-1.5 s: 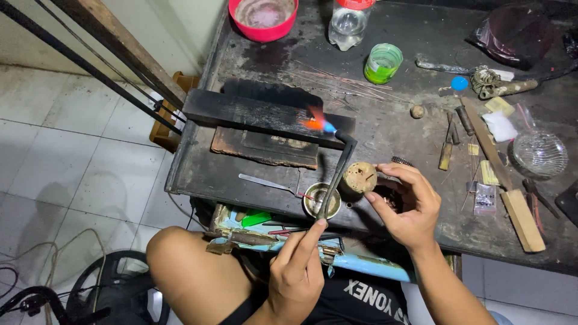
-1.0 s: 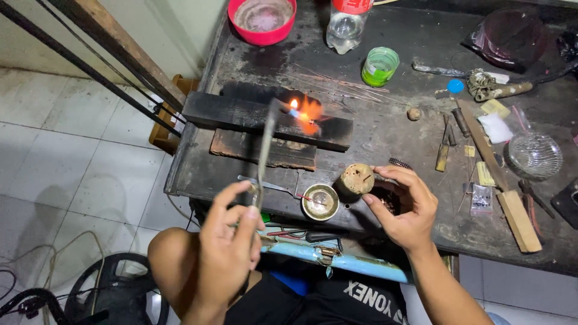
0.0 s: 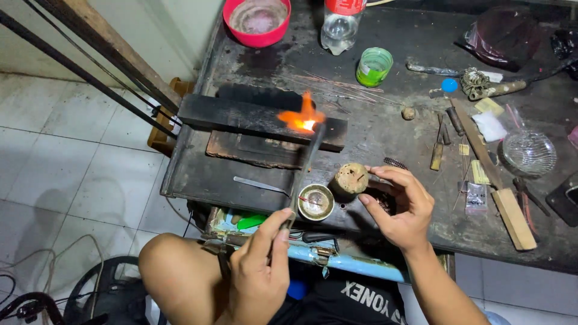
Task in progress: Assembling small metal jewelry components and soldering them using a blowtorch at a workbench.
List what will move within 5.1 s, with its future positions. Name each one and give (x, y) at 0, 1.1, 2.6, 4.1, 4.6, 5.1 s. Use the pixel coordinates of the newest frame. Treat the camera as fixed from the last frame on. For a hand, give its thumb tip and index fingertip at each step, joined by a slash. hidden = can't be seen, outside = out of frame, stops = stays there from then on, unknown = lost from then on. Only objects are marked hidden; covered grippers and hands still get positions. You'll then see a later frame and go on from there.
blowtorch with bent metal neck: (297, 188) (272, 191) (274, 192) (275, 195) (261, 190) (252, 190)
left hand: (283, 234)/(287, 211) (267, 238)/(262, 216) (269, 242)/(264, 220) (271, 243)/(267, 221) (259, 237)/(251, 217) (252, 234)/(243, 215)

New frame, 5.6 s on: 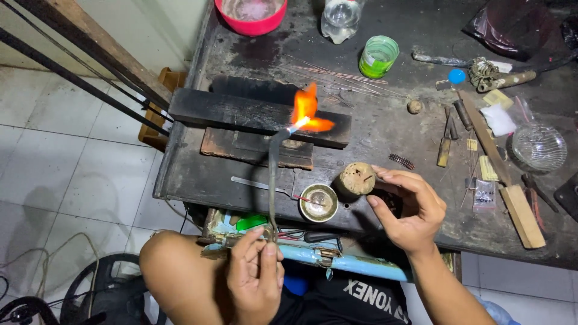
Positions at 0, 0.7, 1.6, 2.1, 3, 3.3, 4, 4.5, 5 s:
blowtorch with bent metal neck: (272, 199) (330, 202) (248, 189) (260, 192) (281, 190) (283, 185) (79, 78) (153, 121) hidden
left hand: (271, 250)/(263, 230) (308, 255)/(318, 240) (249, 233)/(239, 211) (259, 238)/(252, 215) (280, 233)/(274, 212) (279, 225)/(274, 205) (82, 115)/(80, 96) (164, 133)/(165, 135) (148, 137)/(152, 136)
right hand: (369, 196)/(385, 179) (371, 195)/(388, 179) (372, 196)/(388, 181) (373, 195)/(388, 182) (376, 194)/(390, 181) (377, 193)/(391, 182) (374, 193)/(388, 179) (350, 211)/(371, 154) (348, 202)/(362, 157)

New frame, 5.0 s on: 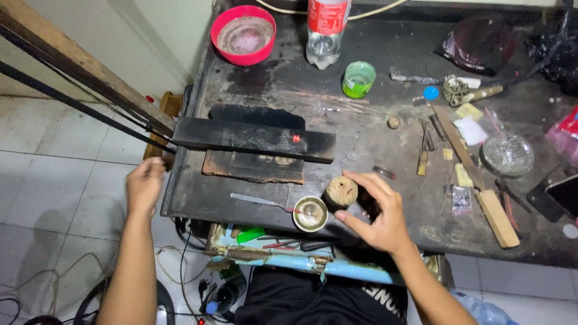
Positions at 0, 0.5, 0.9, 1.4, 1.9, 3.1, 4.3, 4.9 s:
steel tweezers: (256, 200) (258, 204) (254, 161) (271, 144) (273, 145) (275, 145) (218, 48) (230, 50)
small reddish metal jewelry piece: (296, 138) (296, 138) (296, 138) (296, 138) (296, 138) (296, 147) (239, 43) hidden
light blue tool drawer: (312, 256) (312, 256) (315, 262) (312, 276) stops
left hand: (156, 160)/(158, 160) (248, 206)/(252, 198) (228, 166)/(250, 156) (252, 145)/(269, 137) (253, 146)/(270, 136) (253, 147)/(270, 138) (219, 47)/(219, 45) (224, 56)/(221, 50)
right hand: (334, 213)/(345, 173) (332, 266)/(337, 257) (316, 289)/(318, 271) (327, 315)/(326, 292) (335, 302)/(333, 289) (341, 298)/(342, 284) (370, 262)/(375, 272) (369, 257)/(371, 268)

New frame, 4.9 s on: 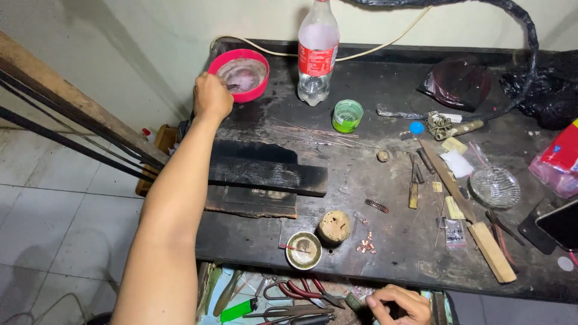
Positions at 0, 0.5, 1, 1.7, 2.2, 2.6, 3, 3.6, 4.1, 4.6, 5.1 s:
steel tweezers: (228, 87) (223, 81) (214, 95) (196, 123) (230, 162) (282, 251) (292, 261) (235, 236) stops
small reddish metal jewelry piece: hidden hidden hidden hidden (260, 158) (293, 203) (337, 262) (336, 260) (348, 273) (348, 276) (342, 270)
left hand: (222, 92)/(219, 87) (223, 89)/(219, 83) (216, 82)/(214, 84) (196, 120)/(200, 119) (221, 169)/(228, 169) (292, 255)/(298, 259) (286, 270)/(291, 271) (238, 238)/(243, 227) (335, 282)/(341, 271) (339, 275)/(339, 271) (333, 268)/(328, 274)
right hand: (368, 291)/(371, 304) (367, 295)/(373, 307) (366, 298)/(370, 309) (366, 304)/(369, 311) (373, 302)/(374, 305) (358, 280)/(364, 265) (339, 265)/(344, 256) (335, 261)/(342, 255) (343, 277)/(349, 268) (346, 278)/(353, 275) (343, 273)/(347, 266)

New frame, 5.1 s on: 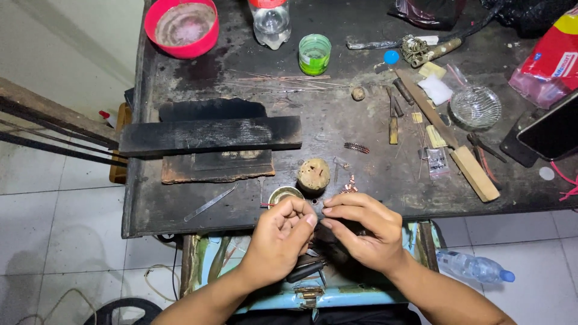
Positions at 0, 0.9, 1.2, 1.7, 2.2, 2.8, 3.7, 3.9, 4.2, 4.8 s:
small reddish metal jewelry piece: (322, 217) (321, 218) (340, 190) (327, 208) (331, 207) (320, 227) (359, 176) (355, 176) (352, 180) (340, 198)
small round metal bowl: (285, 201) (285, 201) (285, 201) (285, 201) (285, 201) (285, 201) (285, 201) (285, 201) (286, 206) (277, 193)
left hand: (315, 217)/(311, 224) (314, 218)/(312, 222) (325, 215)/(324, 214) (321, 214)/(318, 205) (314, 219)/(314, 223) (313, 230)/(311, 234) (322, 213)/(318, 226) (316, 216)/(322, 210) (311, 216)/(292, 185) (301, 201)/(287, 191)
right hand: (324, 219)/(327, 212) (326, 219)/(327, 211) (344, 191)/(346, 189) (331, 208)/(332, 208) (335, 211)/(335, 211) (329, 225)/(325, 220) (363, 175)/(364, 171) (359, 177)/(360, 175) (353, 185)/(361, 174) (345, 204)/(352, 195)

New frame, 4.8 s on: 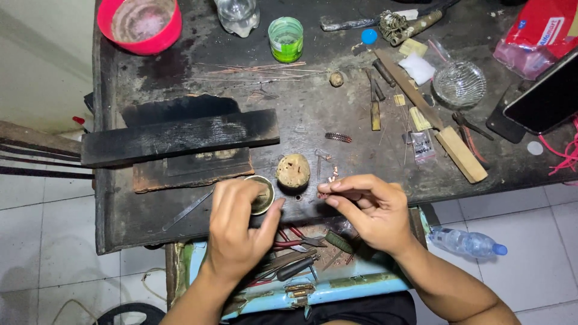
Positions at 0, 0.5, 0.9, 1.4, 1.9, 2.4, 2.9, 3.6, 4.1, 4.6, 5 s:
small reddish metal jewelry piece: (322, 194) (314, 221) (311, 228) (308, 221) (268, 195) (278, 194) (276, 200) (280, 222) (285, 222) stops
small copper jewelry component: hidden hidden hidden hidden hidden hidden (346, 182) (292, 213) (293, 215) stops
left hand: (281, 201)/(265, 191) (303, 227)/(305, 222) (304, 226)/(306, 226) (307, 231)/(306, 224) (263, 203)/(262, 198) (279, 197)/(279, 186) (271, 199)/(272, 198) (280, 221)/(274, 219) (286, 222)/(280, 219) stops
right hand: (328, 200)/(334, 190) (320, 224)/(328, 208) (315, 230)/(318, 223) (314, 229)/(316, 225) (352, 186)/(350, 176) (344, 190)/(344, 185) (356, 182)/(352, 183) (295, 215)/(296, 204) (295, 219)/(298, 211) stops

